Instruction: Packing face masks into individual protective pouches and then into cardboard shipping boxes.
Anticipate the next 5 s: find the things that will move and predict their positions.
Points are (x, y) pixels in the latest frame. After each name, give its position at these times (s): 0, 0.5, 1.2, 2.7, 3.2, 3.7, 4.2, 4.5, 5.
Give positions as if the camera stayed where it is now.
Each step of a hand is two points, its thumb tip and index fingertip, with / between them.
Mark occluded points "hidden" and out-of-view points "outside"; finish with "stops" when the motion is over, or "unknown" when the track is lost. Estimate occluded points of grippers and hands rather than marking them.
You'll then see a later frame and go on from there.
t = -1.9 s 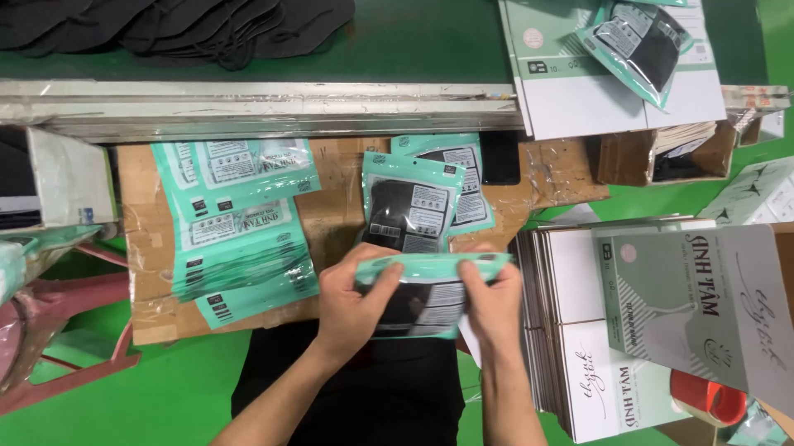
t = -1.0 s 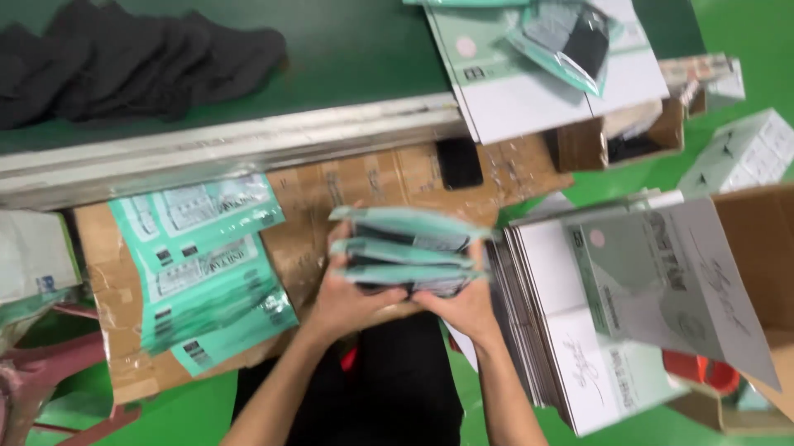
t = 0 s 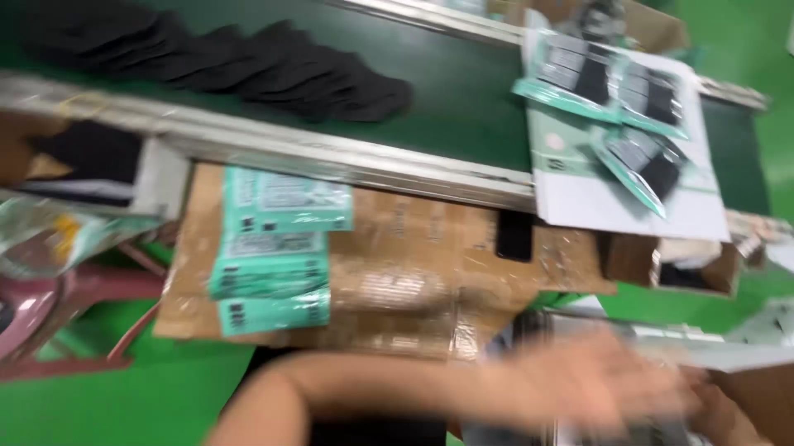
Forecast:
stack of black masks: (310, 77) (307, 74) (455, 237) (437, 239) (375, 245) (409, 283) (406, 252) hidden hidden
teal mask pouch: (295, 201) (295, 201) (295, 201) (269, 194) (295, 191) (390, 185) (366, 205) (392, 227) (407, 290)
left hand: (604, 390)/(657, 364) (201, 67)/(201, 61) (330, 200)/(352, 168) (262, 209)/(269, 204) (296, 217)/(297, 212) (342, 246)/(319, 221) (368, 258)/(364, 243) (397, 311)/(401, 298) (367, 256)/(371, 247)
right hand: (615, 286)/(608, 269) (442, 251)/(447, 229) (390, 207)/(411, 158) (413, 234)/(426, 213) (351, 220)/(352, 208) (404, 248)/(410, 242) (400, 274)/(398, 275) (411, 274)/(417, 255) (459, 270)/(461, 263)

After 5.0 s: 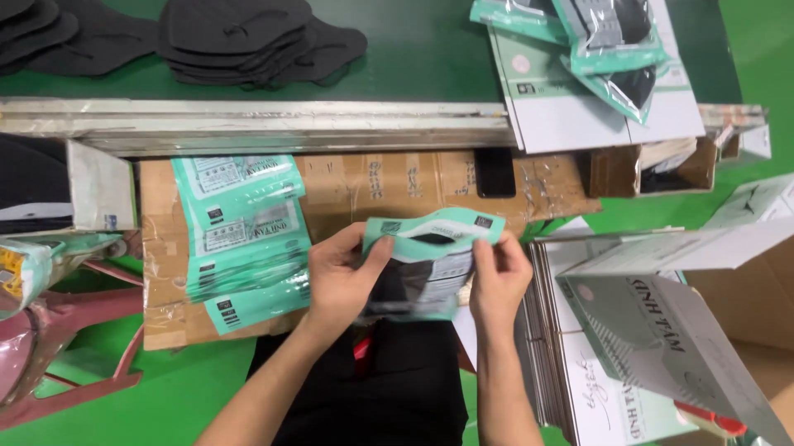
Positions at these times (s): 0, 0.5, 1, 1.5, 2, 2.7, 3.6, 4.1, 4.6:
teal mask pouch: (424, 266) (447, 230) (447, 201) stops
stack of black masks: (254, 40) (254, 40) (420, 230) (393, 240) (386, 239) (363, 225) (339, 237) (378, 218) (381, 219)
teal mask pouch: (242, 186) (242, 186) (242, 186) (242, 186) (242, 186) (218, 183) (261, 189) (318, 174) (320, 181)
left hand: (386, 240)/(388, 229) (345, 152)/(323, 91) (390, 234)/(411, 219) (387, 274)/(361, 201) (383, 268)/(355, 199) (240, 197)/(245, 190) (317, 242)/(317, 230) (364, 238)/(362, 217) (356, 234)/(344, 221)
right hand: (479, 240)/(482, 232) (486, 211)/(504, 196) (418, 250)/(432, 204) (392, 278)/(429, 192) (394, 267)/(422, 199) (393, 226)/(395, 207) (351, 219)/(364, 201) (397, 209)/(453, 178) (405, 234)/(439, 211)

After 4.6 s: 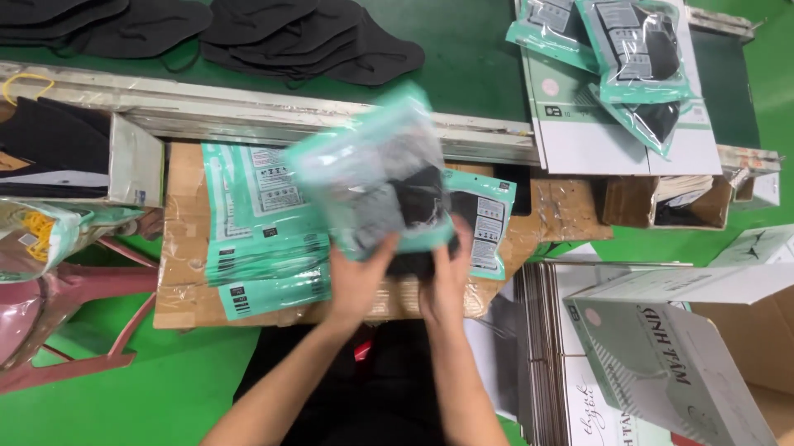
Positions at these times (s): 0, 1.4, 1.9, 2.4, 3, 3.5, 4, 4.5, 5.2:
teal mask pouch: (372, 180) (445, 283) (438, 225) stops
stack of black masks: (310, 37) (310, 37) (310, 37) (363, 132) (404, 267) (389, 266) (398, 232) (340, 227) (405, 266)
teal mask pouch: hidden (271, 202) (271, 202) (271, 202) (271, 202) (271, 202) (251, 185) (199, 192) (369, 181)
left hand: (389, 235)/(377, 222) (412, 247)/(401, 259) (348, 124)/(308, 22) (330, 153)/(341, 100) (392, 294)/(369, 224) (391, 285)/(363, 223) (292, 225)/(300, 214) (301, 223)/(309, 200) (342, 240)/(323, 206)
right hand: (435, 240)/(470, 221) (515, 256)/(509, 251) (504, 139)/(526, 113) (428, 159)/(483, 101) (402, 280)/(453, 219) (381, 288)/(425, 224) (418, 247)/(425, 240) (355, 205)/(358, 187) (425, 237)/(432, 230)

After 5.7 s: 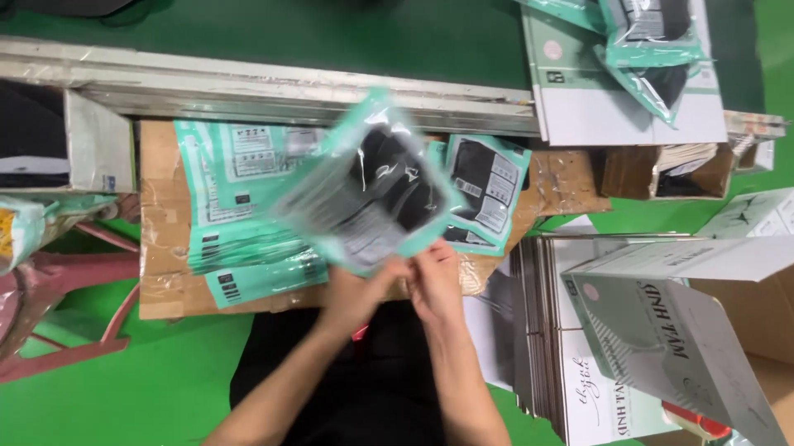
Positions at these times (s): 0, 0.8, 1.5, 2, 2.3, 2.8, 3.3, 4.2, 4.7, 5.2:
printed cardboard shipping box: (682, 328) (682, 328) (682, 328) (682, 328) (682, 328) (682, 328) (682, 328) (682, 328) (682, 328) (705, 302)
teal mask pouch: (469, 238) (469, 238) (538, 228) (584, 221) outside hidden hidden hidden hidden hidden
teal mask pouch: (484, 186) (484, 186) (587, 214) (651, 231) outside hidden hidden hidden hidden hidden
teal mask pouch: (368, 188) (462, 253) (500, 196) (666, 258) outside hidden hidden hidden hidden hidden
bunch of filled mask pouches: (639, 37) (639, 37) (639, 37) (639, 37) (639, 37) (639, 37) (582, 2) (641, 52) outside (774, 277)
left hand: (391, 264)/(385, 242) (413, 243)/(413, 239) (474, 182)/(439, 151) (531, 309)/(510, 218) (611, 409)/(655, 343) (531, 41)/(519, 3) (513, 2)/outside (620, 65)/(605, 52) outside/(765, 218) (679, 305)/(668, 314)
right hand: (406, 246)/(406, 248) (511, 247)/(511, 232) (516, 202)/(530, 192) (555, 332)/(583, 294) outside (702, 312)/(746, 299) (623, 17)/(630, 15) (698, 66)/(642, 95) outside (741, 294)/(772, 242)

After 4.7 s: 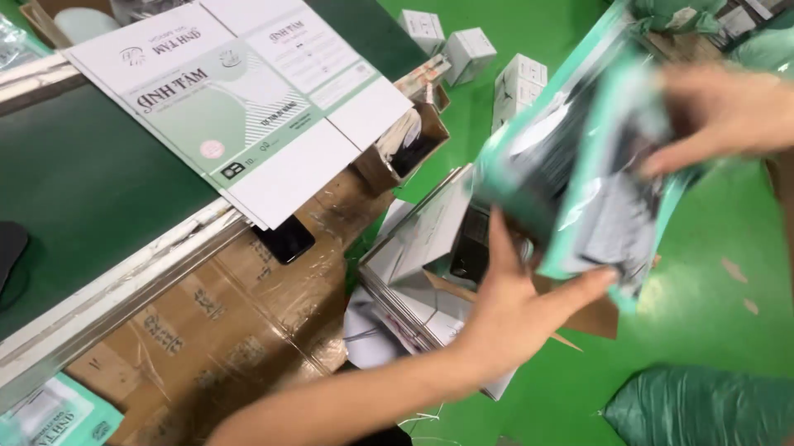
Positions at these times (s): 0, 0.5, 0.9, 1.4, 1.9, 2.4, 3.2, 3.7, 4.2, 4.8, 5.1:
printed cardboard shipping box: (490, 260) (524, 254) (519, 255) (506, 276) (499, 322) stops
bunch of filled mask pouches: (589, 167) (543, 241) (539, 256) (526, 293) (537, 318) stops
stack of black masks: (10, 254) (10, 254) (10, 254) outside (328, 308) (303, 319) (300, 298) (183, 370) (267, 356) (259, 331) hidden
teal mask pouch: outside outside outside outside outside outside outside outside (129, 445) (129, 411) (217, 385)
left hand: (590, 265)/(500, 201) (520, 261)/(522, 267) (202, 405)/(160, 367) outside (248, 442)/(162, 418) (282, 397)/(197, 356) outside/(158, 434) outside outside outside outside
right hand: (642, 170)/(610, 124) (539, 253)/(526, 197) (544, 271)/(540, 226) (519, 292)/(521, 261) (287, 388)/(252, 345) (268, 398)/(263, 302) (289, 343)/(279, 318) (144, 430)/(140, 404) (211, 430)/(207, 410) (279, 419)/(279, 419) (283, 414)/(279, 403)

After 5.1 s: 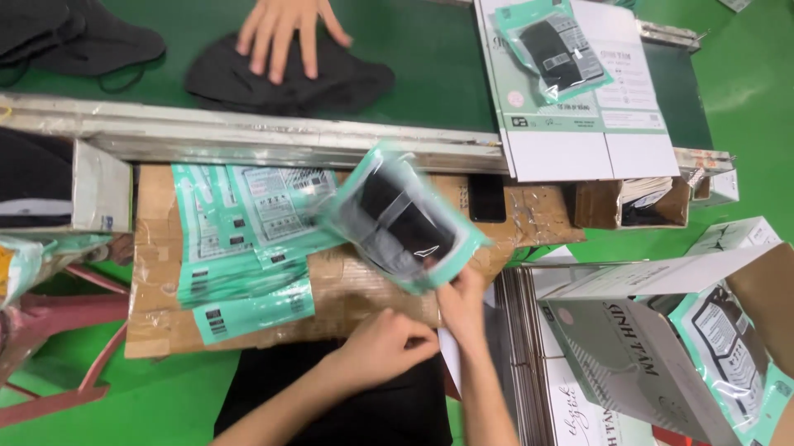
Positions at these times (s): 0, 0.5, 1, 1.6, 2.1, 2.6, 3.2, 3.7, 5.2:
printed cardboard shipping box: (676, 341) (676, 341) (676, 341) (717, 331) (711, 333) (708, 311) (695, 322) (690, 337) (653, 350)
teal mask pouch: (399, 221) (432, 289) (425, 282) (406, 243) stops
black fabric scrap: hidden hidden hidden hidden hidden (647, 207) (699, 195) (756, 338) (756, 338)
red tape dispenser: hidden hidden hidden (667, 394) (667, 394) (667, 394) (667, 394) (667, 394) (688, 405)
left hand: (423, 322)/(422, 320) (402, 248)/(402, 252) (428, 242)/(420, 229) (599, 342)/(673, 321) (649, 313)/(680, 250) (649, 305)/(679, 294) (640, 323)/(661, 306) (623, 314)/(656, 302) (590, 287)/(577, 291)
right hand: (431, 268)/(432, 260) (495, 266)/(496, 257) (469, 266)/(473, 254) (661, 410)/(707, 374) (724, 351)/(725, 331) (634, 226)/(629, 221) (679, 212)/(678, 208) (710, 379)/(733, 387) (767, 412)/(750, 412)

